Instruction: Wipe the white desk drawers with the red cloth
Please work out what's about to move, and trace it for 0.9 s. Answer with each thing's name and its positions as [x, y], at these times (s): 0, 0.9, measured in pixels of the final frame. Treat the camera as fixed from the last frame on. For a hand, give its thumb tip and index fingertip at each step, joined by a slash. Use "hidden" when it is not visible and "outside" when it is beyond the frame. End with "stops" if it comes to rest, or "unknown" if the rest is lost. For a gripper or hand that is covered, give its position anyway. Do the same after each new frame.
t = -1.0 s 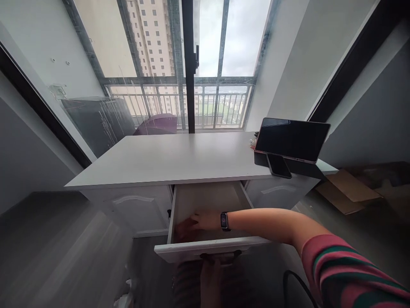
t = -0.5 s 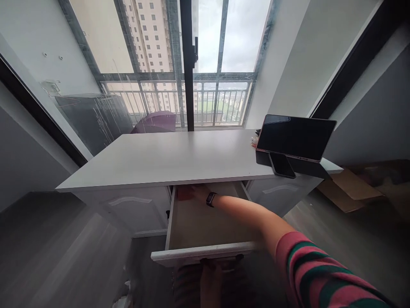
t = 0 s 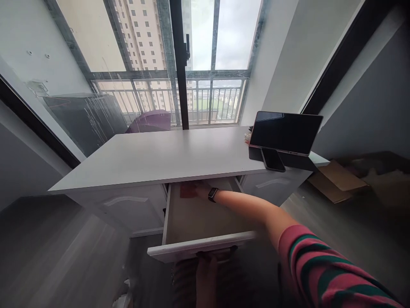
red cloth: [188, 190] [210, 225]
right hand: [189, 194]/[188, 191] [224, 222]/[212, 227]

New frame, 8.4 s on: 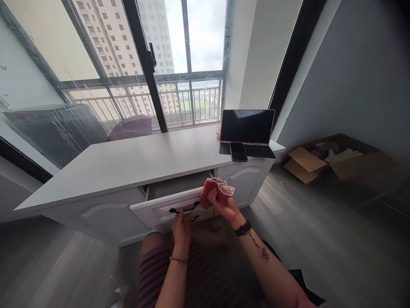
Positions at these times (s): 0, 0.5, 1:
red cloth: [215, 191] [234, 193] [234, 224]
white drawer with black handle: [181, 208] [181, 199] [181, 192]
right hand: [215, 192]/[212, 186] [236, 193]/[235, 185] [237, 219]/[235, 211]

